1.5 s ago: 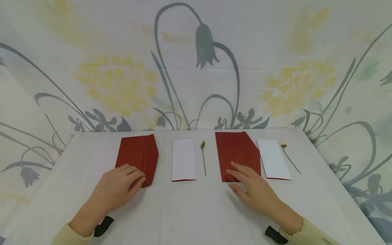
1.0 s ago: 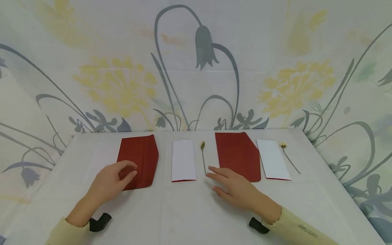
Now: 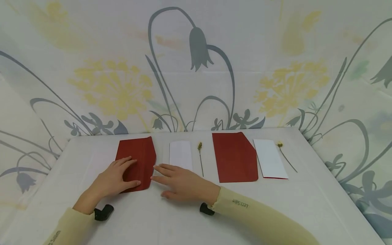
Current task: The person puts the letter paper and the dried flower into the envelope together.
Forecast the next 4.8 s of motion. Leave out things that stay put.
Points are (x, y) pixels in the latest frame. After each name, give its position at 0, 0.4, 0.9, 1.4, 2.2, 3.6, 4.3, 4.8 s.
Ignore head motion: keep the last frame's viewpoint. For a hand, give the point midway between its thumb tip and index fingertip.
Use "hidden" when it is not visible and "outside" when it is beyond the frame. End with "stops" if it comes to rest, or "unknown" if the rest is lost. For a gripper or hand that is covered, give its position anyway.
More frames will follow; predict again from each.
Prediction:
left hand: (141, 171) (142, 171) (142, 171) (141, 171) (146, 158) stops
right hand: (159, 185) (150, 189) (146, 191) (147, 190) unknown

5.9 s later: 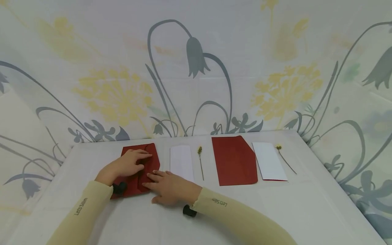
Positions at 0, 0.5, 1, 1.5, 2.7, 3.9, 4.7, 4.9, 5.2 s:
right hand: (150, 192) (168, 170) (193, 155) (192, 159) (183, 160) (183, 160) (188, 154) stops

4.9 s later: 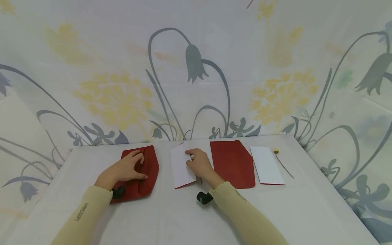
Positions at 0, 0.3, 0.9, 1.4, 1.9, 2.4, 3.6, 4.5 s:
folded white letter paper: (183, 165) (180, 162) (171, 157) (162, 161) (157, 165) (155, 166) (149, 173) (148, 173)
right hand: (189, 156) (187, 155) (179, 153) (169, 159) (165, 162) (161, 164) (152, 169) (150, 169)

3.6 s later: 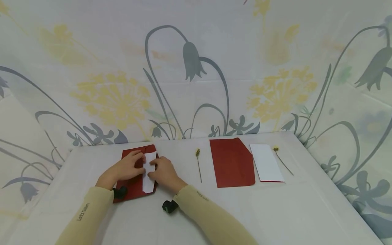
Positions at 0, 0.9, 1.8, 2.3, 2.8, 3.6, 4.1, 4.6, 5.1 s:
right hand: (152, 168) (149, 168) (153, 160) (150, 164) (149, 162) (150, 164) (150, 167) (149, 170) (148, 177)

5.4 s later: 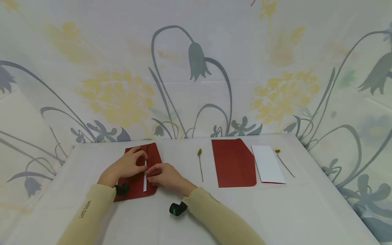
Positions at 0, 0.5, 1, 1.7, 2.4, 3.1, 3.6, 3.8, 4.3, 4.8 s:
right hand: (149, 177) (152, 181) (147, 182) (149, 180) (149, 181) (175, 165) (202, 159) (202, 160) (201, 162) (198, 161)

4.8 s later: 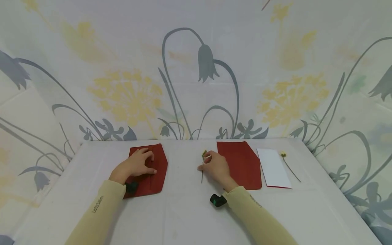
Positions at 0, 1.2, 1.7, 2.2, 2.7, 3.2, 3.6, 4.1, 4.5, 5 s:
dried yellow flower: (203, 166) (204, 163) (203, 163) (204, 160) (198, 158) (189, 158) (180, 158) (166, 155) (159, 157) (155, 156)
right hand: (203, 162) (205, 164) (206, 164) (204, 161) (198, 159) (188, 156) (180, 155) (164, 152) (159, 156) (157, 156)

